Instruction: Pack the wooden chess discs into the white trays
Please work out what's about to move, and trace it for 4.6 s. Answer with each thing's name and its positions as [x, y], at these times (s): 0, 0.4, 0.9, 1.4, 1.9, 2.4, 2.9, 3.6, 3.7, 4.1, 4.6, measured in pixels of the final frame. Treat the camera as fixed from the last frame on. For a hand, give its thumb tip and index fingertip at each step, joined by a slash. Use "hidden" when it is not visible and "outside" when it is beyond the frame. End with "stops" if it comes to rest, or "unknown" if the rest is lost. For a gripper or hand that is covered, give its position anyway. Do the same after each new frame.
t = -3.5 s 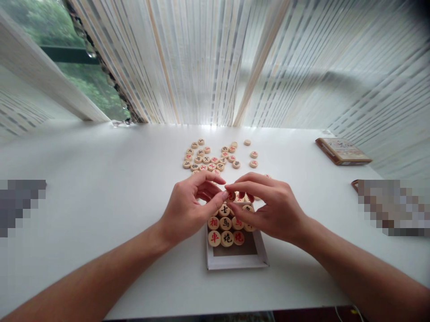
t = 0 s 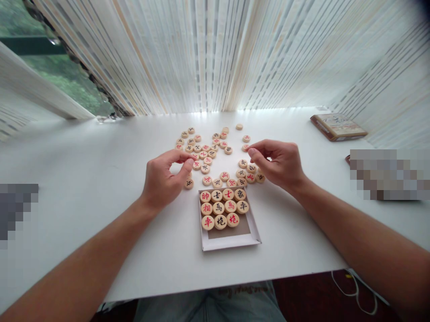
wooden disc with black 卒 character: [241, 174] [241, 174] [241, 174] [241, 174] [241, 174] [241, 173] [241, 172] [227, 180] [228, 181] [226, 184] [226, 186]
left hand: [191, 161]/[194, 162] [191, 161]/[195, 162] [192, 162]/[195, 163] [191, 161]/[194, 163] [192, 161]/[195, 163] [193, 161]/[195, 163] [193, 161]/[195, 163] [222, 186]/[223, 178] [224, 187]/[223, 178] [225, 188]/[227, 183] [225, 186]/[226, 185]
right hand: [249, 151]/[245, 155] [248, 152]/[246, 158] [248, 152]/[246, 159] [252, 145]/[250, 153] [245, 163]/[243, 164] [240, 174]/[236, 173] [240, 170]/[242, 170] [229, 185]/[225, 176] [229, 184]/[223, 175] [229, 186]/[220, 176] [228, 193]/[224, 183]

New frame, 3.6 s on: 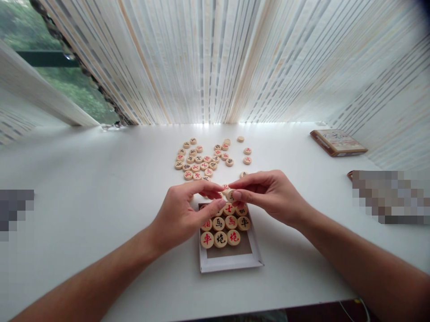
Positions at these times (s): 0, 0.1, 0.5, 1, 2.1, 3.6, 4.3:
left hand: [224, 200]/[225, 192] [225, 202]/[225, 192] [227, 203]/[229, 197] [227, 201]/[228, 199] [233, 203]/[233, 188] [236, 209]/[229, 193] [237, 221]/[237, 199]
right hand: [232, 200]/[227, 190] [232, 199]/[225, 189] [231, 202]/[222, 190] [231, 209]/[226, 198] [230, 209]/[225, 187] [230, 217]/[219, 189] [229, 215]/[226, 198]

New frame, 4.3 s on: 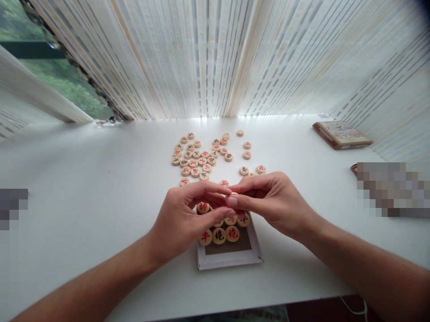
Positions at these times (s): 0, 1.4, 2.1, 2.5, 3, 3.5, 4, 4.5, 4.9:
wooden disc with black 卒 character: [230, 195] [229, 193] [227, 190] [226, 189] [225, 187] [224, 189] [229, 200] [230, 204] [229, 204]
left hand: [235, 217]/[235, 196] [229, 204]/[228, 189] [226, 201]/[224, 187] [228, 202]/[226, 182] [227, 199]/[230, 179] [225, 193]/[229, 183] [231, 210]/[237, 190] [236, 219]/[243, 198] [234, 218]/[238, 196]
right hand: [226, 213]/[223, 194] [228, 215]/[227, 185] [228, 206]/[228, 185] [229, 199]/[223, 180] [228, 198]/[219, 178] [230, 199]/[221, 197] [223, 219]/[229, 206] [227, 206]/[236, 213] [228, 221]/[232, 210]

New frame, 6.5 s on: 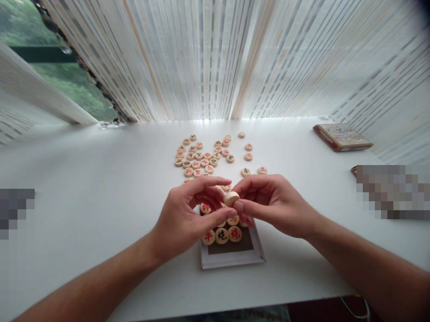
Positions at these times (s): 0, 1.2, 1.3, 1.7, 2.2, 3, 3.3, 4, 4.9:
wooden disc with black 卒 character: [231, 199] [249, 213] [253, 220] [251, 242] [248, 240] [247, 235] stops
wooden disc with black 卒 character: hidden hidden hidden hidden hidden hidden [217, 196] [217, 193] [222, 181]
left hand: [236, 213]/[234, 187] [221, 203]/[228, 199] [220, 202]/[228, 198] [219, 200]/[228, 197] [220, 200]/[228, 198] [216, 196]/[224, 194] [194, 172]/[200, 172] [197, 176]/[204, 176] [210, 184]/[214, 181]
right hand: [231, 219]/[231, 204] [249, 221]/[247, 212] [256, 229]/[253, 222] [258, 249]/[252, 244] [253, 244]/[246, 244] [254, 239]/[247, 244] [247, 204]/[245, 208] [218, 195]/[218, 193] [217, 183]/[223, 179]

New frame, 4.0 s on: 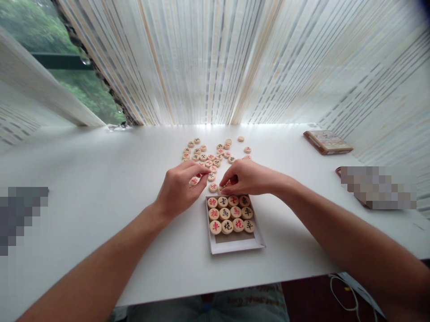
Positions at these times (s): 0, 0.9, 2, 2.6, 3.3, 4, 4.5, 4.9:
wooden disc with black 卒 character: [222, 190] [230, 176] [227, 181] [226, 181] [227, 177] [229, 180] [230, 184] [228, 181]
left hand: [205, 174]/[211, 174] [217, 180]/[221, 178] [229, 186]/[233, 179] [232, 189]/[234, 178] [232, 183]/[228, 171] [234, 192]/[233, 177] [233, 193]/[235, 180] [233, 192]/[230, 175]
right hand: [223, 192]/[222, 190] [225, 178]/[229, 176] [229, 187]/[228, 177] [228, 189]/[228, 179] [231, 181]/[225, 172] [226, 192]/[225, 179] [228, 183]/[230, 187] [229, 185]/[224, 177]

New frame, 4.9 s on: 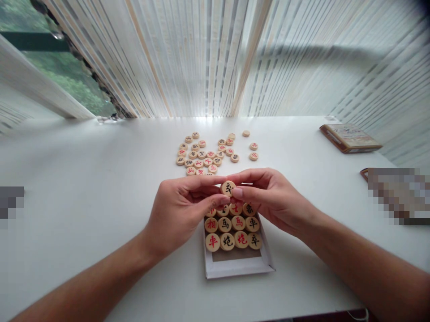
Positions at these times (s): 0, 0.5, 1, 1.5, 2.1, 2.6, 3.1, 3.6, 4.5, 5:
left hand: [235, 203]/[231, 180] [234, 204]/[240, 187] [240, 218]/[238, 198] [236, 201]/[229, 185] [234, 199]/[229, 179] [233, 195]/[227, 181] [232, 193]/[226, 174] [232, 194]/[228, 174] [231, 189]/[231, 176] [235, 201]/[232, 175]
right hand: [230, 194]/[224, 182] [228, 214]/[233, 193] [230, 213]/[232, 196] [226, 201]/[221, 177] [226, 206]/[227, 178] [227, 200]/[227, 180] [228, 193]/[222, 172] [228, 189]/[220, 170] [227, 195]/[221, 178] [228, 191]/[225, 196]

